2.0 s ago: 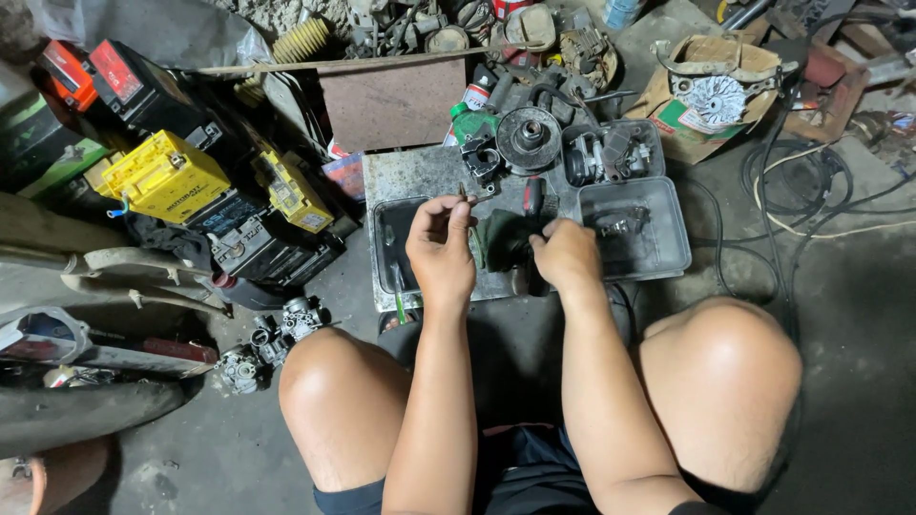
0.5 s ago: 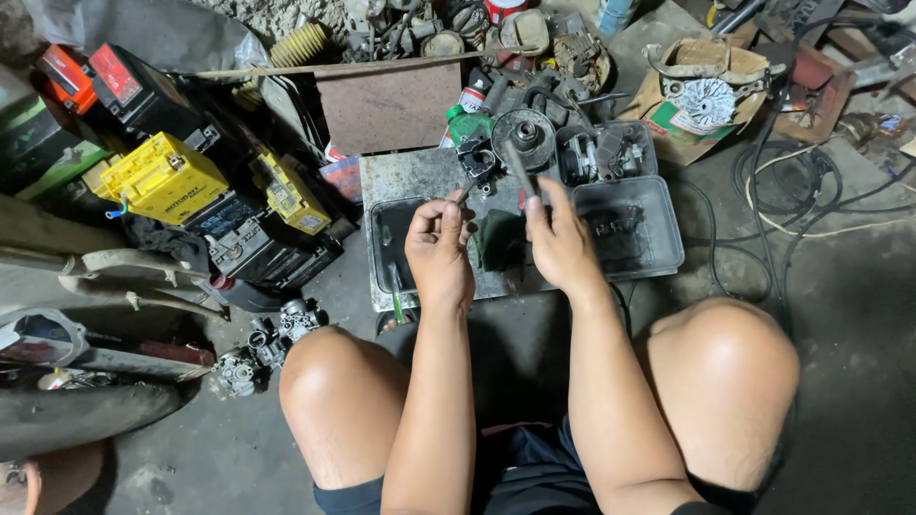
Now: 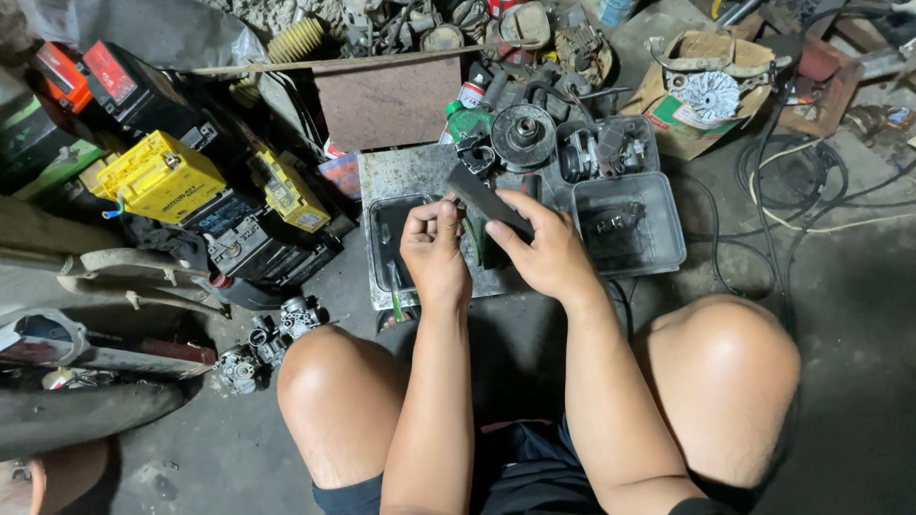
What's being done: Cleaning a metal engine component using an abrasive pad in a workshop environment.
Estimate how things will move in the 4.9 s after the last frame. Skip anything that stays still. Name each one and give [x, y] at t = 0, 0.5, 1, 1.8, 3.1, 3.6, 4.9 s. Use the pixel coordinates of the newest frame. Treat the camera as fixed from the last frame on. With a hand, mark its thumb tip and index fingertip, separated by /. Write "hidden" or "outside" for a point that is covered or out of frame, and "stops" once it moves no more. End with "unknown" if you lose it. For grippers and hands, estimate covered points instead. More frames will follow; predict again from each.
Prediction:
small thin metal pin: [455, 199] [449, 200] [454, 204] [479, 203] stops
left hand: [449, 205]/[447, 210] [440, 206]/[440, 210] [452, 209]/[448, 212] [472, 208]/[466, 213] [472, 208]/[465, 212] [475, 210]/[469, 215] [474, 204]/[473, 212]
right hand: [482, 226]/[488, 193] [493, 231]/[495, 198] [494, 234]/[499, 202] [498, 217]/[507, 185] [492, 221]/[502, 188] [500, 216]/[511, 182] [494, 216]/[504, 182]

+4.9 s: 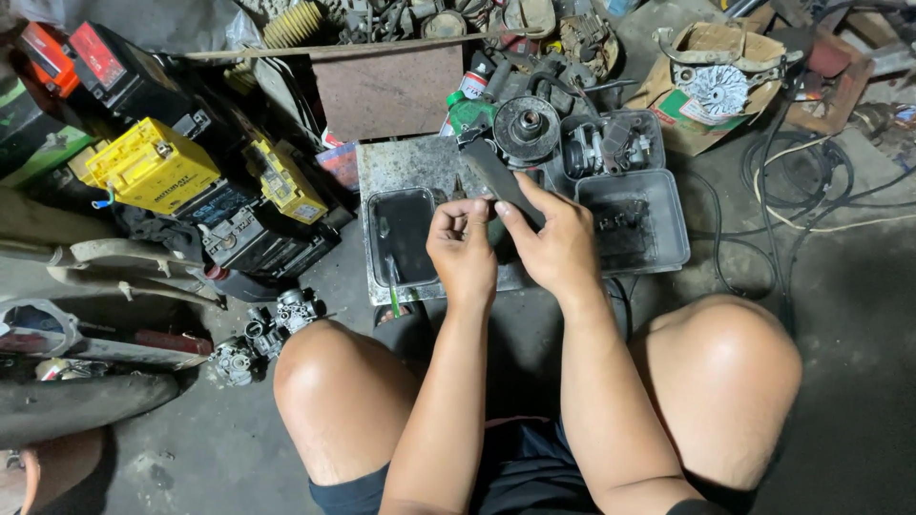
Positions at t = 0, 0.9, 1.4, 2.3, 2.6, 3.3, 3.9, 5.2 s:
dark-handled wire brush: [502, 182] [503, 183] [501, 186] [508, 180] [502, 191] [503, 191] [502, 192] [561, 171]
small thin metal pin: [485, 199] [483, 195] [476, 195] [487, 196] [485, 198] [467, 191] [484, 196] [510, 208]
left hand: [480, 197]/[479, 206] [476, 199]/[472, 206] [467, 199]/[465, 206] [481, 200]/[475, 207] [479, 200]/[474, 205] [458, 195]/[455, 201] [479, 199]/[474, 205] [507, 212]/[497, 212]
right hand: [501, 209]/[511, 175] [505, 213]/[513, 180] [499, 213]/[511, 179] [510, 207]/[521, 173] [501, 215]/[509, 178] [500, 216]/[509, 181] [503, 218]/[512, 184] [525, 198]/[530, 197]

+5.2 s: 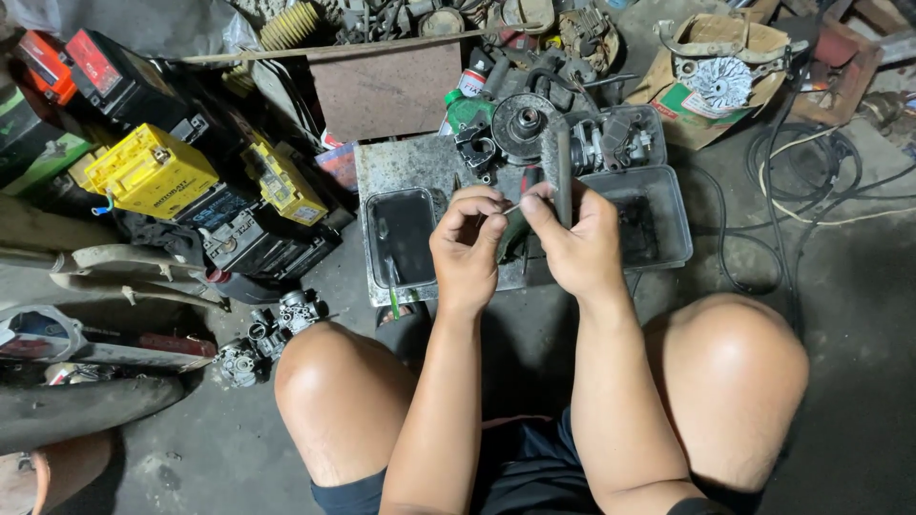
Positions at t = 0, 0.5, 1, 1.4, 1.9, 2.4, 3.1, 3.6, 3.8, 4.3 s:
dark-handled wire brush: [560, 172] [583, 168] [572, 171] [543, 179] [552, 171] [541, 161] [513, 194] stops
small thin metal pin: [508, 209] [500, 197] [506, 203] [490, 201] [504, 197] [503, 190] [494, 201] [498, 203] [497, 204] [509, 209]
left hand: [505, 213]/[495, 213] [488, 212]/[482, 211] [498, 207]/[489, 202] [495, 206]/[490, 209] [503, 203]/[499, 200] [501, 206]/[498, 196] [496, 206]/[496, 198] [499, 209]/[501, 203] [495, 208]/[499, 200] [508, 215]/[513, 210]
right hand: [523, 199]/[528, 197] [545, 191]/[531, 196] [535, 200]/[525, 191] [504, 210]/[507, 201] [515, 201]/[517, 182] [532, 188]/[524, 179] [515, 203]/[521, 194] stops

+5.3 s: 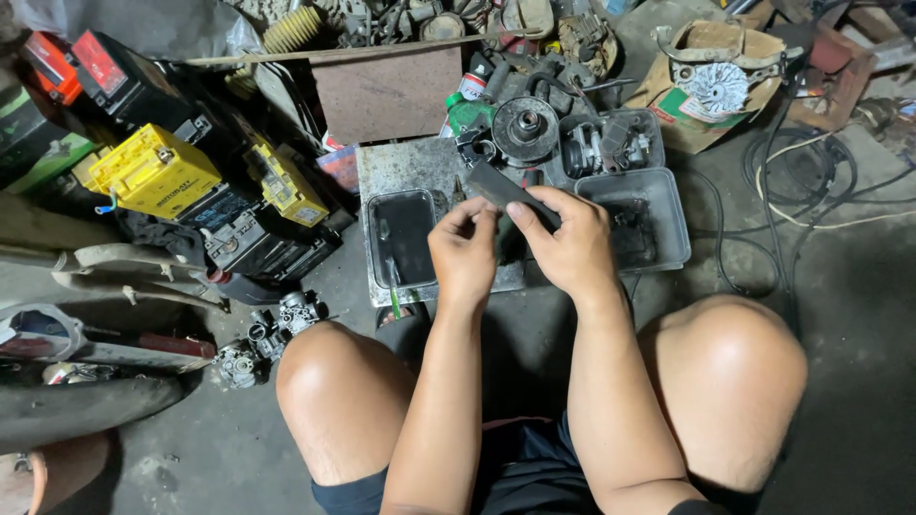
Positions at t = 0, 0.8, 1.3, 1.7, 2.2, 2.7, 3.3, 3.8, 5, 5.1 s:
dark-handled wire brush: [511, 196] [514, 189] [514, 185] [521, 180] [516, 194] [524, 184] [522, 195] [535, 175] [521, 197] [522, 194]
small thin metal pin: [495, 206] [497, 201] [507, 201] [511, 201] [502, 204] [502, 197] [507, 205] [510, 191] [505, 205] [510, 204]
right hand: [513, 206]/[521, 199] [516, 201]/[522, 196] [515, 196]/[523, 192] [522, 192]/[530, 188] [515, 203]/[523, 195] [528, 195]/[534, 191] [524, 202]/[530, 196] [549, 190]/[543, 190] [525, 205]/[529, 200] [526, 203]/[531, 197]

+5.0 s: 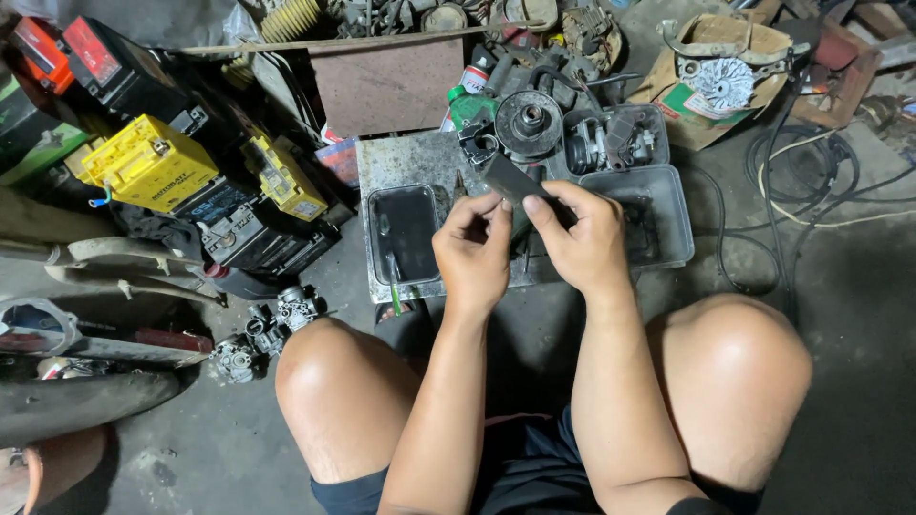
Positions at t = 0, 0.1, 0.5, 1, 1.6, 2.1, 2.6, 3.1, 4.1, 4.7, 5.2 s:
dark-handled wire brush: [525, 190] [526, 187] [528, 189] [556, 178] [534, 189] [556, 177] [528, 195] stops
small thin metal pin: [508, 199] [513, 197] [517, 202] [520, 189] [518, 202] [530, 190] [500, 200] [477, 193] [508, 203] [499, 203] [477, 198]
left hand: [510, 205]/[505, 194] [513, 204]/[508, 193] [514, 209]/[512, 200] [516, 205]/[519, 192] [519, 205]/[518, 196] [524, 205]/[525, 191] [501, 202]/[506, 196] [477, 197]/[478, 187] [511, 201]/[521, 205] [501, 198]/[512, 203] [479, 198]/[489, 195]
right hand: [528, 199]/[532, 193] [530, 197]/[535, 191] [530, 196]/[532, 192] [577, 180]/[558, 203] [535, 196]/[541, 195] [581, 182]/[564, 201] [527, 198]/[536, 195] [530, 205]/[543, 195] [526, 195]/[533, 188] [522, 199]/[531, 188] [526, 206]/[537, 194]

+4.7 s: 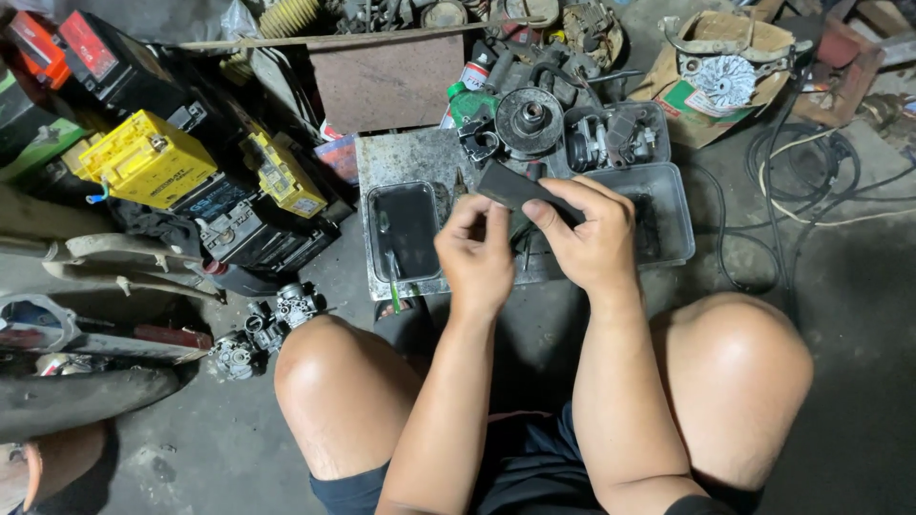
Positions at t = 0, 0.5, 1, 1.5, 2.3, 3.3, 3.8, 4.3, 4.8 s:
dark-handled wire brush: [527, 193] [526, 197] [518, 194] [521, 185] [511, 194] [568, 170] [592, 172] [614, 191] [644, 167]
small thin metal pin: [499, 202] [477, 196] [478, 198] [498, 195] [475, 195] [503, 183] [545, 201] [569, 210] [559, 201]
left hand: [501, 197]/[512, 201] [480, 197]/[490, 193] [485, 195]/[492, 191] [495, 198]/[500, 187] [477, 198]/[485, 189] [492, 196]/[495, 184] [531, 208]/[540, 203] [548, 219]/[559, 211] [546, 211]/[554, 198]
right hand: [523, 197]/[532, 186] [527, 204]/[537, 193] [520, 200]/[524, 194] [523, 192]/[530, 190] [511, 200]/[521, 194] [526, 201]/[538, 179] [535, 201]/[543, 204] [548, 211]/[547, 215] [565, 201]/[580, 174]

